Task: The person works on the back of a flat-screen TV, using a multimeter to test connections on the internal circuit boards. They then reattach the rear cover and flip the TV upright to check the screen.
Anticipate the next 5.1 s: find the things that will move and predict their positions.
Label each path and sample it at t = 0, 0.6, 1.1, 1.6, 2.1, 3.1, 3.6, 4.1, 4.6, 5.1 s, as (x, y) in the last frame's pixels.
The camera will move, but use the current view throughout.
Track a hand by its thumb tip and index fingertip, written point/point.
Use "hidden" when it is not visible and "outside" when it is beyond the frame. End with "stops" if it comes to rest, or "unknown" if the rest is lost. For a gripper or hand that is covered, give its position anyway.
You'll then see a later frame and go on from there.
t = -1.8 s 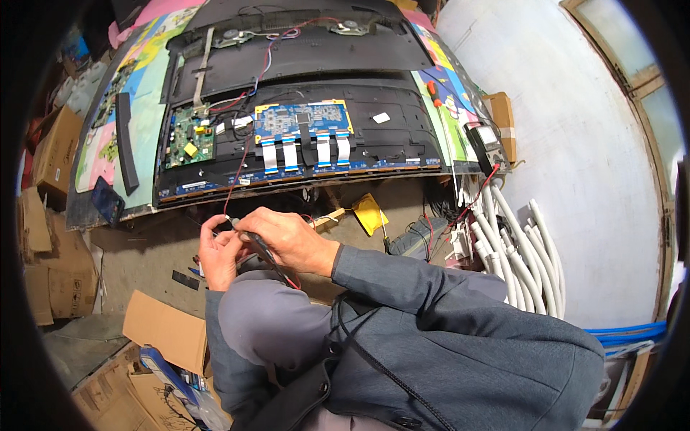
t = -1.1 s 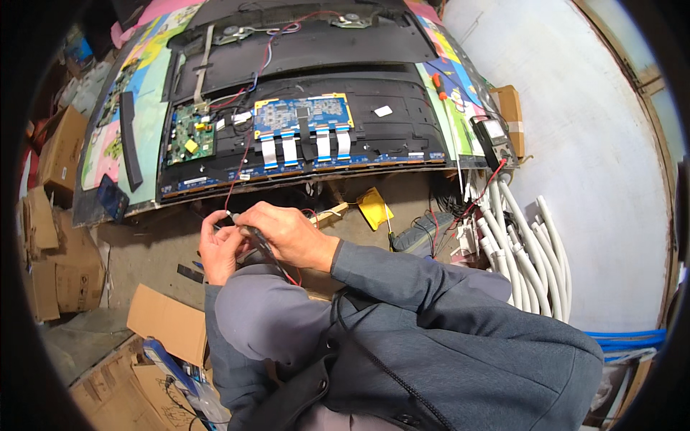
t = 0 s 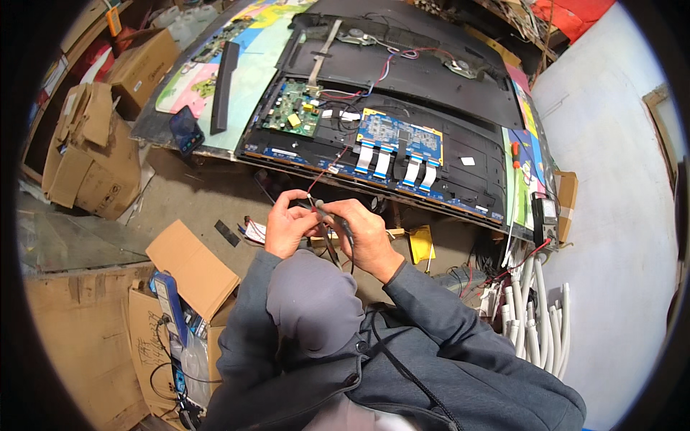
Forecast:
pair of test probes: (327, 223) (329, 222) (334, 219) (335, 215) (349, 218) (342, 213) (347, 217) (345, 220) (342, 224) (338, 226)
left hand: (316, 214)/(305, 194) (316, 215)/(306, 195) (315, 212)/(303, 193) (314, 197)/(306, 184) (315, 187)/(318, 192) (163, 310)/(166, 326) (163, 309)/(167, 323) (162, 312)/(166, 322) (158, 315)/(161, 323) (141, 301)/(146, 313)
right hand: (329, 223)/(328, 206) (329, 228)/(329, 206) (338, 221)/(338, 205) (330, 234)/(336, 222) (349, 242)/(354, 234) (345, 239)/(345, 232) (351, 243)/(353, 235) (349, 246)/(349, 238) (350, 250)/(349, 243) (342, 253)/(343, 244)

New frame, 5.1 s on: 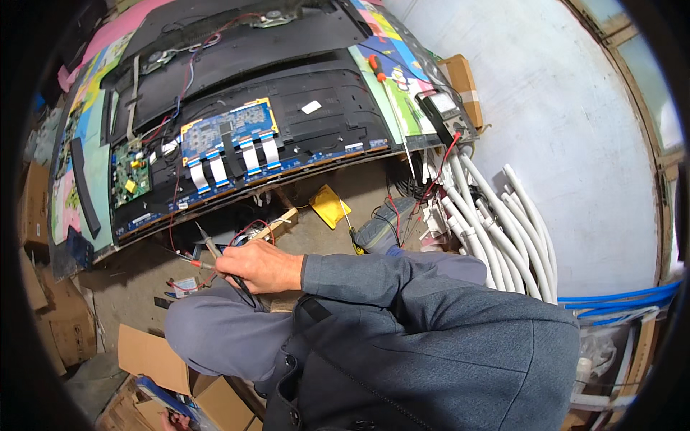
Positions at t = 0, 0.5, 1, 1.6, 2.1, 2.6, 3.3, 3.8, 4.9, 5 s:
pair of test probes: (212, 259) (233, 253) (243, 251) (251, 250) (255, 248) (258, 245) (215, 293) (213, 281) (189, 245) (194, 254)
black power cord with plug: hidden hidden hidden hidden hidden hidden (156, 420) (206, 325) (204, 298) (204, 300)
left hand: (156, 406)/(167, 412) (153, 403)/(163, 409) (148, 403)/(159, 410) (141, 407)/(150, 407) (146, 402)/(155, 402) (149, 394)/(154, 393) (169, 415)/(151, 404) (214, 324)/(195, 316) (211, 292)/(191, 291) (212, 293)/(194, 290)
right hand: (233, 280)/(226, 272) (241, 279)/(237, 270) (245, 279)/(240, 269) (245, 281)/(242, 269) (248, 279)/(246, 269) (251, 277)/(250, 267) (262, 268)/(259, 263) (262, 268)/(256, 261) (230, 237)/(218, 234) (234, 240)/(219, 235)

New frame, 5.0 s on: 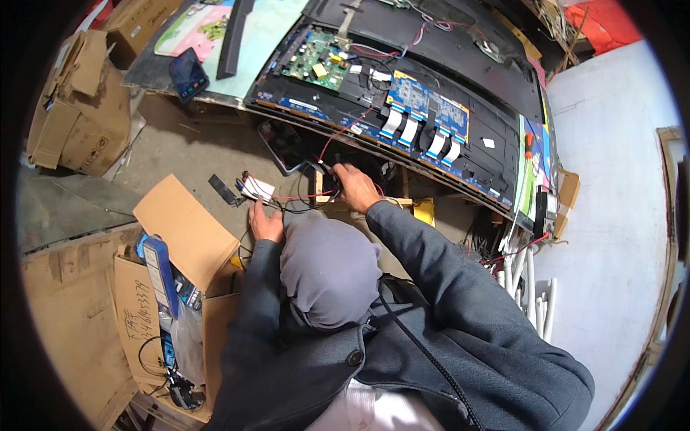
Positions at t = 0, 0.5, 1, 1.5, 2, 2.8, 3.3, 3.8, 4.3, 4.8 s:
pair of test probes: (326, 172) (355, 179) stops
wooden stand: (340, 201) (340, 201) (340, 201) (340, 201) (340, 201) (349, 195) (371, 195) (385, 199) stops
left hand: (276, 212)/(259, 197) (291, 193)/(291, 188) (331, 210)/(312, 214) (336, 214)/(320, 221) (310, 221)/(297, 221) (299, 214)/(289, 220) (314, 214)/(308, 218) (323, 218)/(312, 220) (349, 205)/(337, 207) (322, 165)/(310, 180)
right hand: (343, 185)/(335, 172) (356, 214)/(351, 197) (385, 246)/(382, 234) (383, 255)/(382, 249) (376, 260)/(381, 259) (367, 181)/(360, 182) (388, 180)/(382, 179) (394, 209)/(388, 207) (401, 237)/(396, 236) (389, 246)/(386, 244)

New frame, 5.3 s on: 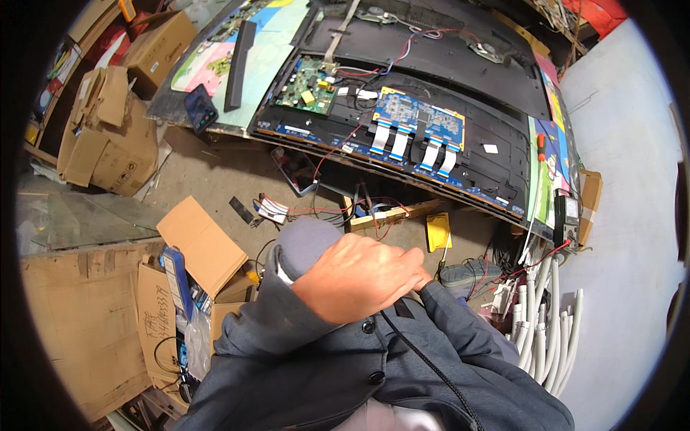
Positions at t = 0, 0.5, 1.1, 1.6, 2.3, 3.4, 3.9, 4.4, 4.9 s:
black TV rear cover: (426, 54) (426, 54) (426, 54) (426, 54) (419, 60) (427, 56) (439, 46) (450, 39) (448, 43)
left hand: (417, 281)/(400, 271) (414, 278)/(402, 269) (413, 277)/(394, 267) (417, 283)/(403, 271) (427, 292)/(415, 283) (424, 291)/(419, 287) (420, 287)/(420, 278) (425, 286)/(417, 273) (377, 47)/(384, 53)
right hand: (385, 268)/(382, 264) (383, 271)/(381, 264) (380, 269)/(378, 260) (413, 245)/(405, 238) (549, 104)/(550, 111) (542, 88)/(543, 91) (558, 95)/(561, 98) (579, 111)/(582, 121) (572, 124)/(582, 121)

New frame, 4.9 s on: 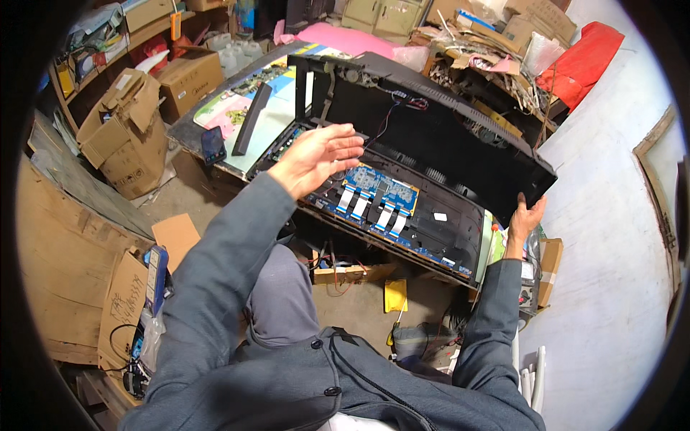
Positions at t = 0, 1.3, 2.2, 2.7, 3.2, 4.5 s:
black TV rear cover: (423, 129) (392, 174) (384, 185) stops
left hand: (349, 127)/(356, 132) (366, 176)/(367, 189) (349, 192)/(354, 224) (350, 197)/(355, 227) (344, 200)/(347, 229) (374, 315)/(376, 303)
right hand: (521, 192)/(531, 188) (497, 239)/(498, 227) (483, 248)/(482, 266) (482, 251)/(486, 261) (494, 276)/(490, 280) (471, 353)/(476, 357)

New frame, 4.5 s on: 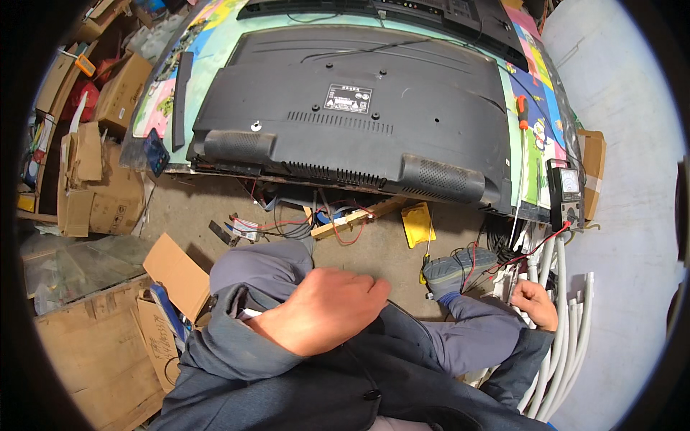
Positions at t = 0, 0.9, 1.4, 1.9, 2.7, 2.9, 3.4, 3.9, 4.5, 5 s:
left hand: (373, 308)/(369, 297) (412, 300)/(410, 293) (416, 297)/(410, 287) (414, 299)/(408, 289) (443, 283)/(437, 273) (354, 251)/(352, 243) (194, 169)/(200, 169) (195, 160)/(204, 160) (198, 155)/(202, 154) (198, 149)/(204, 155)
right hand: (510, 299)/(516, 302) (420, 279)/(424, 273) (419, 275)/(423, 269) (417, 276)/(423, 268) (430, 263)/(434, 257) (456, 261)/(466, 255) (504, 237)/(500, 226) (516, 212)/(504, 209) (516, 207)/(509, 205) (516, 198)/(508, 200)

